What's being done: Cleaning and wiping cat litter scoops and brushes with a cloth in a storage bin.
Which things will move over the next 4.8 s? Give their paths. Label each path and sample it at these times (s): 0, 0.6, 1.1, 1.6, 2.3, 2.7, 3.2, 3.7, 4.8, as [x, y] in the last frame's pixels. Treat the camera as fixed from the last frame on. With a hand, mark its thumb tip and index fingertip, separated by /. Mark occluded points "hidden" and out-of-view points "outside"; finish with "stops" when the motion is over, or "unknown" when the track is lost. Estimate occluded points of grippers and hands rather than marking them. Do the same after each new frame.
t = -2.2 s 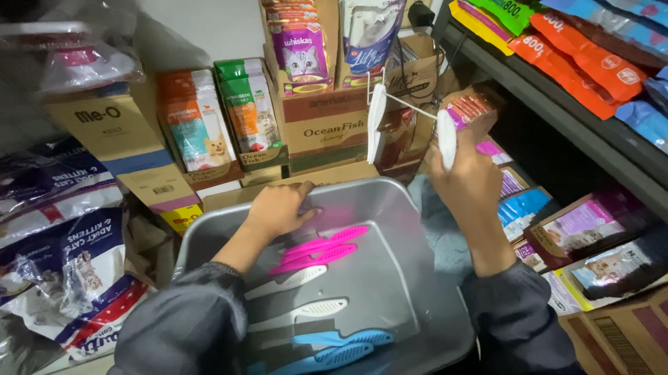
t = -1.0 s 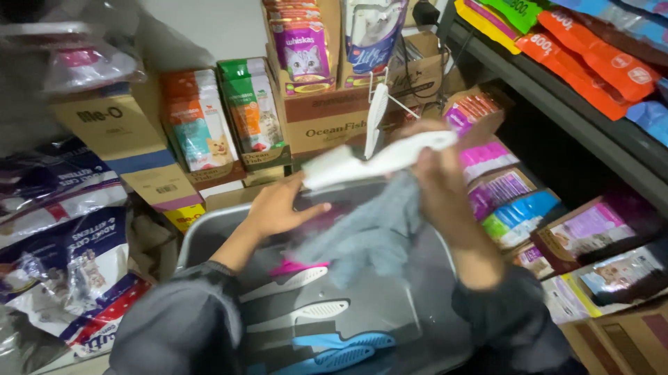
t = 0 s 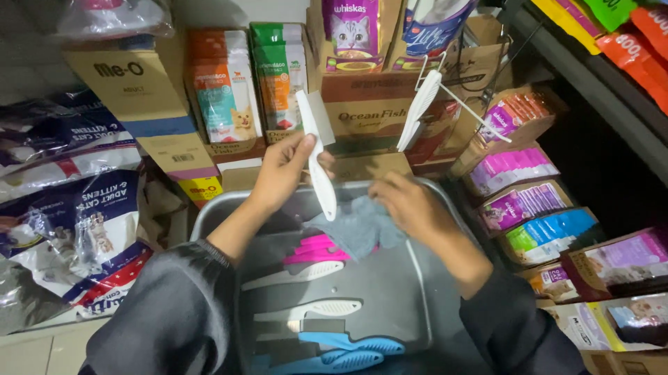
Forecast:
white flea comb: [315, 156] [348, 191] [355, 206] [360, 206] [363, 208] [370, 169] [378, 180] [383, 195] [377, 197]
grey-blue cloth: [360, 226] [390, 187] [377, 210] [382, 205] [392, 206] [387, 189] [373, 198] [400, 191] [403, 191]
left hand: [318, 139]/[332, 137] [353, 183]/[363, 151] [357, 208]/[374, 178] [372, 212]/[372, 163] [365, 184]/[380, 195] [355, 183]/[360, 144] [361, 204]/[357, 145] [373, 228]/[373, 178] [374, 213]/[366, 206]
right hand: [378, 198]/[373, 194] [418, 165]/[411, 133] [368, 191]/[380, 164] [381, 180]/[392, 175] [397, 171]/[402, 169] [430, 155]/[423, 148] [378, 189]/[392, 158] [417, 163]/[417, 151] [437, 154]/[431, 141]

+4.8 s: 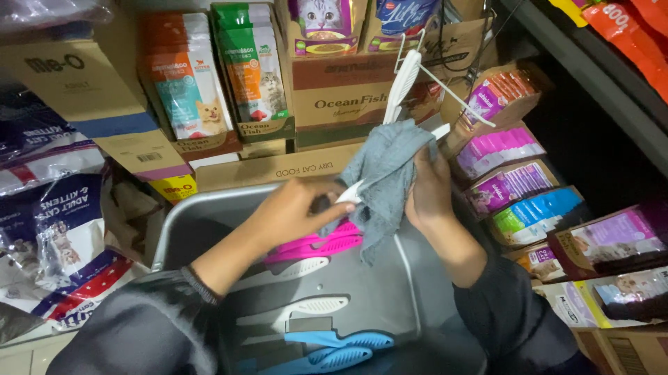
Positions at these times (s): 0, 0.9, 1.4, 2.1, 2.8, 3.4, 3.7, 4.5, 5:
white flea comb: [357, 191] [394, 162] [313, 146] [343, 153] [317, 229] [312, 262] [300, 267] [309, 285] [309, 285]
white flea comb: [403, 85] [403, 85] [403, 85] [403, 85] [403, 85] [403, 85] [401, 93] [407, 88] [422, 92]
grey-blue cloth: [384, 182] [349, 202] [350, 220] [388, 199] [377, 203] [381, 205] [380, 200] [380, 189] [385, 190]
left hand: [353, 209]/[345, 202] [343, 195]/[329, 198] [336, 178]/[329, 168] [298, 145]/[300, 138] [332, 236]/[331, 246] [312, 261]/[298, 269] [298, 271]/[295, 254] [330, 196]/[330, 165] [323, 192]/[315, 167]
right hand: [418, 142]/[411, 128] [348, 193]/[354, 161] [357, 191]/[353, 170] [402, 161]/[397, 153] [387, 160]/[380, 145] [384, 135]/[393, 131] [379, 119]/[415, 111] [390, 108]/[400, 108] [404, 115]/[415, 114]

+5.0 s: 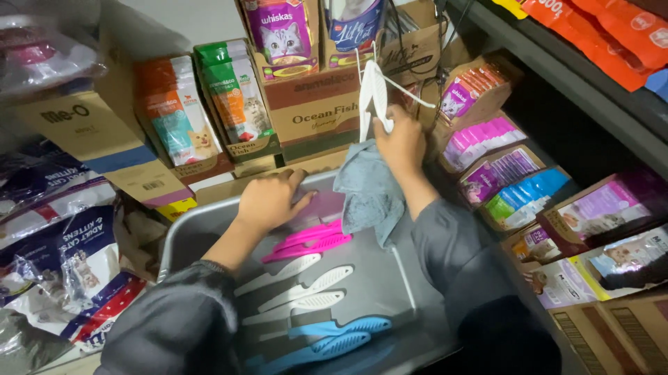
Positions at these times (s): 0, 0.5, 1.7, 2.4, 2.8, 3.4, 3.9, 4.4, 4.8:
white flea comb: [380, 99] [390, 97] [411, 111] [408, 119] [411, 123] [419, 135] [418, 139] [422, 138] [419, 142]
grey-blue cloth: [368, 192] [375, 193] [386, 200] [390, 206] [390, 204] [397, 207] [397, 212] [415, 220] [409, 223]
right hand: [376, 121]/[386, 120] [385, 122]/[396, 118] [403, 123]/[417, 121] [414, 123]/[431, 93] [419, 124]/[438, 92] [432, 136]/[434, 109] [434, 136]/[438, 110] [439, 142]/[436, 109] [424, 149]/[438, 115]

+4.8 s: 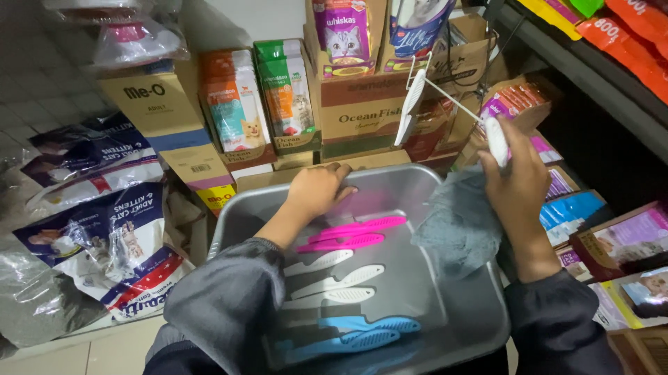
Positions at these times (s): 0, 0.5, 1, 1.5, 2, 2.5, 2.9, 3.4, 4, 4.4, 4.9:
white flea comb: [497, 142] [485, 146] [487, 145] [481, 143] [489, 139] [506, 149] [426, 152] [335, 155] [322, 144] [331, 149] [357, 143]
grey-blue cloth: [459, 222] [449, 217] [450, 220] [455, 216] [470, 212] [480, 216] [426, 211] [380, 220] [391, 218] [384, 185] [380, 178]
left hand: [356, 190]/[344, 172] [357, 190]/[345, 171] [356, 190]/[345, 171] [357, 190]/[345, 171] [356, 190]/[345, 171] [357, 190]/[346, 170] [357, 178]/[352, 167] [338, 150]/[346, 154] [327, 148]/[338, 150] [335, 156]/[340, 155] [351, 168]/[355, 160]
right hand: [482, 152]/[500, 121] [478, 147]/[489, 128] [473, 144]/[489, 124] [477, 140]/[477, 138] [485, 134]/[485, 137] [499, 150]/[500, 148] [466, 134]/[479, 129] [360, 189]/[360, 181] [404, 204]/[381, 191] [411, 159]/[415, 147] [391, 168]/[394, 155]

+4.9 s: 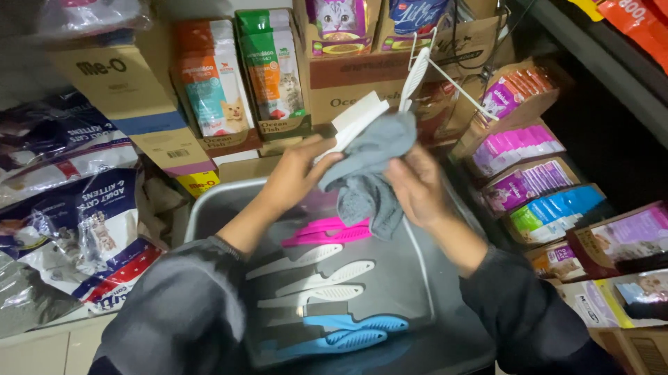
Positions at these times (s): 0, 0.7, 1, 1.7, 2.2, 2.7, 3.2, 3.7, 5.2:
white flea comb: [348, 129] [408, 142] [369, 165] [328, 139] [316, 136] [318, 124] [326, 133] [338, 130] [340, 130]
grey-blue cloth: [372, 170] [377, 180] [390, 179] [373, 202] [372, 199] [380, 187] [371, 197] stops
left hand: [341, 156]/[345, 148] [361, 183]/[376, 166] [357, 181]/[363, 168] [316, 132]/[326, 126] [334, 151]/[331, 132] [329, 147]/[316, 106] [331, 148]/[324, 108] [334, 152]/[330, 124] [340, 155]/[330, 127]
right hand: [385, 159]/[388, 143] [393, 164]/[391, 152] [402, 151]/[400, 139] [384, 173]/[382, 150] [383, 173]/[382, 152] [410, 148]/[396, 149] [403, 152]/[383, 158] [401, 151]/[381, 160] [391, 153]/[397, 164]

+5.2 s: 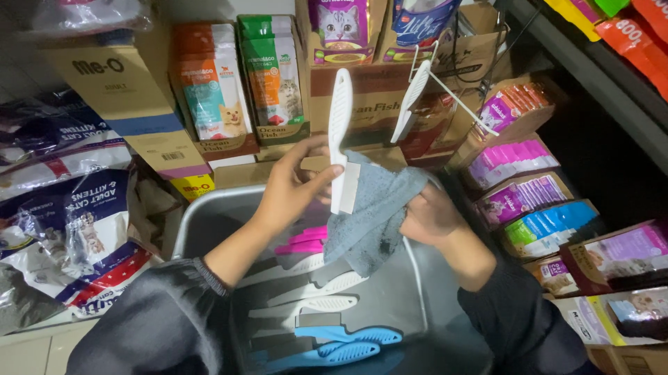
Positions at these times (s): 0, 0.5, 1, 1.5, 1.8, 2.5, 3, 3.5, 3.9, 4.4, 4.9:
white flea comb: [339, 144] [335, 141] [349, 145] [348, 144] [339, 135] [392, 170] [355, 176] [336, 150] [322, 164] [298, 133] [369, 169]
grey-blue cloth: [373, 211] [370, 204] [373, 215] [378, 212] [387, 198] [374, 205] [397, 200] [371, 216] [364, 230] [377, 205] [362, 214]
left hand: [340, 169]/[329, 140] [339, 166]/[329, 135] [347, 176]/[340, 140] [343, 172]/[337, 137] [334, 163]/[329, 129] [365, 203]/[375, 177] [330, 192]/[341, 151] [261, 123]/[315, 123] [359, 173]/[355, 198] [312, 156]/[335, 156] [355, 203]/[345, 141]
right hand: [391, 169]/[397, 181] [394, 167]/[390, 174] [394, 159]/[385, 162] [399, 159]/[388, 158] [412, 165]/[402, 162] [381, 198]/[386, 168] [424, 155]/[414, 158] [383, 186]/[378, 181] [363, 196]/[359, 203] [388, 173]/[381, 181] [369, 211]/[373, 181]

